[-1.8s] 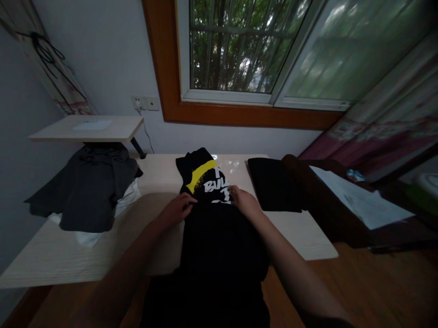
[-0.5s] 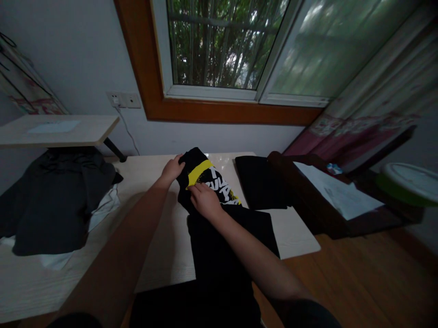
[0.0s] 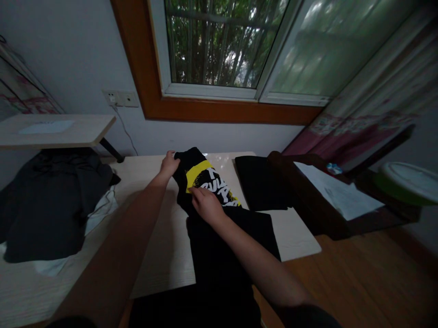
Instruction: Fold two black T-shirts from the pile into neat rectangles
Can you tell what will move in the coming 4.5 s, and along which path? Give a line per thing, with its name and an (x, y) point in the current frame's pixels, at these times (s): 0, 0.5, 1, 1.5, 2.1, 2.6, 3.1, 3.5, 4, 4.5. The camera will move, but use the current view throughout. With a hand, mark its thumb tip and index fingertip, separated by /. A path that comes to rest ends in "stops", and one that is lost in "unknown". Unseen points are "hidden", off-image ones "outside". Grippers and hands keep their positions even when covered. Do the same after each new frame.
black T-shirt with white and yellow print: (220, 210) (218, 209) (219, 209) (217, 210) (194, 207) (194, 206) (189, 198) (187, 201) (184, 210) (185, 211)
left hand: (177, 160)/(174, 152) (169, 160)/(168, 154) (169, 162)/(167, 156) (181, 177)/(171, 163) (169, 166)/(164, 158) (168, 176)/(163, 163) (164, 171)/(163, 163) (162, 190)/(168, 184) (171, 205)/(172, 192) (168, 254)/(176, 226)
right hand: (195, 198)/(188, 190) (186, 200)/(179, 192) (183, 203)/(178, 199) (221, 192)/(219, 183) (212, 213)/(205, 204) (210, 210)/(205, 207) (209, 204)/(205, 196) (225, 218)/(226, 214) (183, 265)/(176, 253) (209, 217)/(205, 211)

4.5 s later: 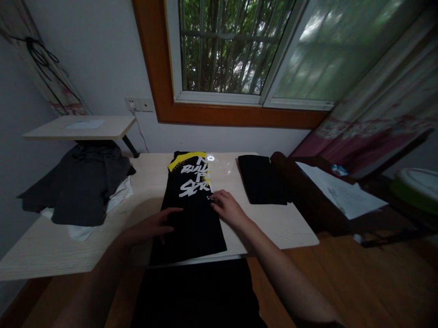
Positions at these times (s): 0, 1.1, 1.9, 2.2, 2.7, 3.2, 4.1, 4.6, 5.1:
black T-shirt with white and yellow print: (190, 198) (189, 198) (191, 195) (191, 188) (191, 186) (189, 185) (191, 179) stops
left hand: (175, 230)/(182, 210) (164, 214)/(166, 208) (171, 190)/(174, 182) (171, 183)/(176, 175) (170, 185)/(174, 178) (168, 192)/(172, 185) (162, 203)/(175, 198) (165, 207)/(173, 206) (161, 210)/(171, 209)
right hand: (212, 205)/(208, 200) (217, 202)/(213, 197) (211, 182)/(208, 182) (211, 177)/(208, 176) (209, 180)/(208, 177) (209, 187)/(208, 179) (210, 191)/(207, 183) (212, 205)/(207, 197) (213, 210)/(208, 200)

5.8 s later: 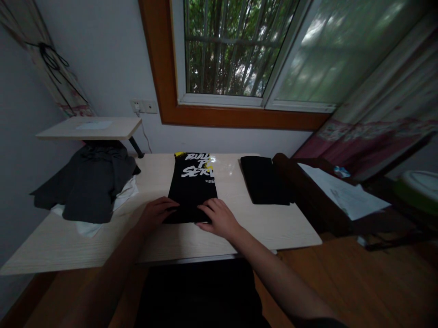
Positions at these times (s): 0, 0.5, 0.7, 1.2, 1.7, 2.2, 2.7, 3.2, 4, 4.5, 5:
black T-shirt with white and yellow print: (194, 179) (194, 179) (194, 180) (194, 181) (194, 181) (194, 183) (194, 183) (195, 192) (196, 198) (197, 204) (195, 213)
left hand: (175, 210)/(179, 206) (172, 210)/(174, 209) (174, 213)/(172, 216) (170, 209)/(168, 219) (172, 208)/(171, 216) (171, 210)/(167, 220) (172, 206)/(174, 196) (167, 216)/(172, 219) (169, 214)/(174, 216) (173, 209)/(178, 206) (173, 213)/(170, 220)
right hand: (199, 224)/(198, 207) (217, 216)/(213, 212) (220, 220)/(216, 216) (218, 217)/(219, 222) (214, 212)/(216, 214) (215, 216)/(219, 220) (215, 208)/(212, 198) (222, 223)/(219, 221) (219, 212)/(219, 207) (218, 203)/(217, 196) (219, 212)/(217, 208)

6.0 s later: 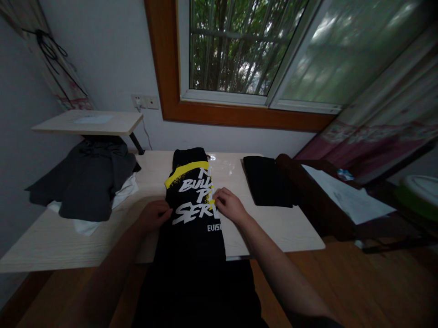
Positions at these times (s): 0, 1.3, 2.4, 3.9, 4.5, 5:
left hand: (173, 211)/(168, 220) (170, 194)/(164, 178) (176, 184)/(181, 175) (171, 184)/(168, 175) stops

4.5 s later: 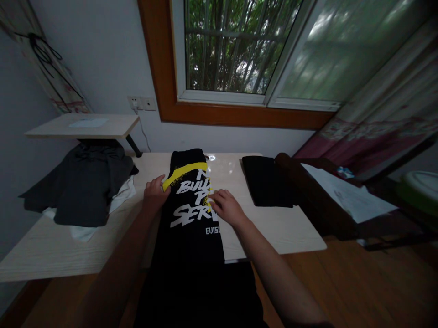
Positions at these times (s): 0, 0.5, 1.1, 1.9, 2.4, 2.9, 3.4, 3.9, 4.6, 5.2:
black T-shirt with white and yellow print: (190, 224) (190, 225) (191, 236) (192, 247) (193, 251) stops
left hand: (169, 187)/(164, 176) (169, 187)/(164, 176) (169, 192)/(170, 182) (171, 197)/(174, 198) (173, 197)/(176, 196) (171, 186)/(168, 176) (175, 192)/(183, 178) (170, 182)/(164, 169) (173, 177)/(171, 166) (171, 175)/(166, 165)
right hand: (212, 203)/(208, 197) (213, 201)/(210, 195) (215, 213)/(213, 208) (214, 209)/(212, 205) (215, 205)/(212, 205) (217, 206)/(214, 206) (217, 205)/(214, 206) (216, 203)/(212, 205) (213, 184)/(211, 184) (208, 177)/(207, 178)

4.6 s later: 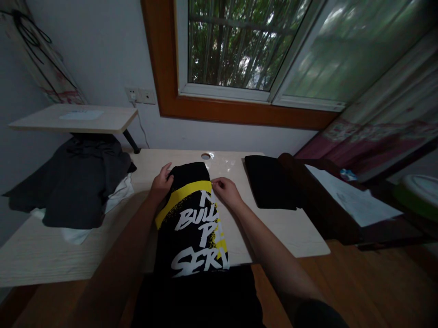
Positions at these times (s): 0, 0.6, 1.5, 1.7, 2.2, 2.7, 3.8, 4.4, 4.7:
right hand: (215, 184)/(213, 184) (209, 176)/(208, 177) (209, 176)/(208, 176) (210, 176)/(209, 176) (207, 178)/(206, 173) (199, 183)/(193, 175) (197, 180)/(202, 171) (185, 186)/(183, 174) (188, 179)/(189, 169)

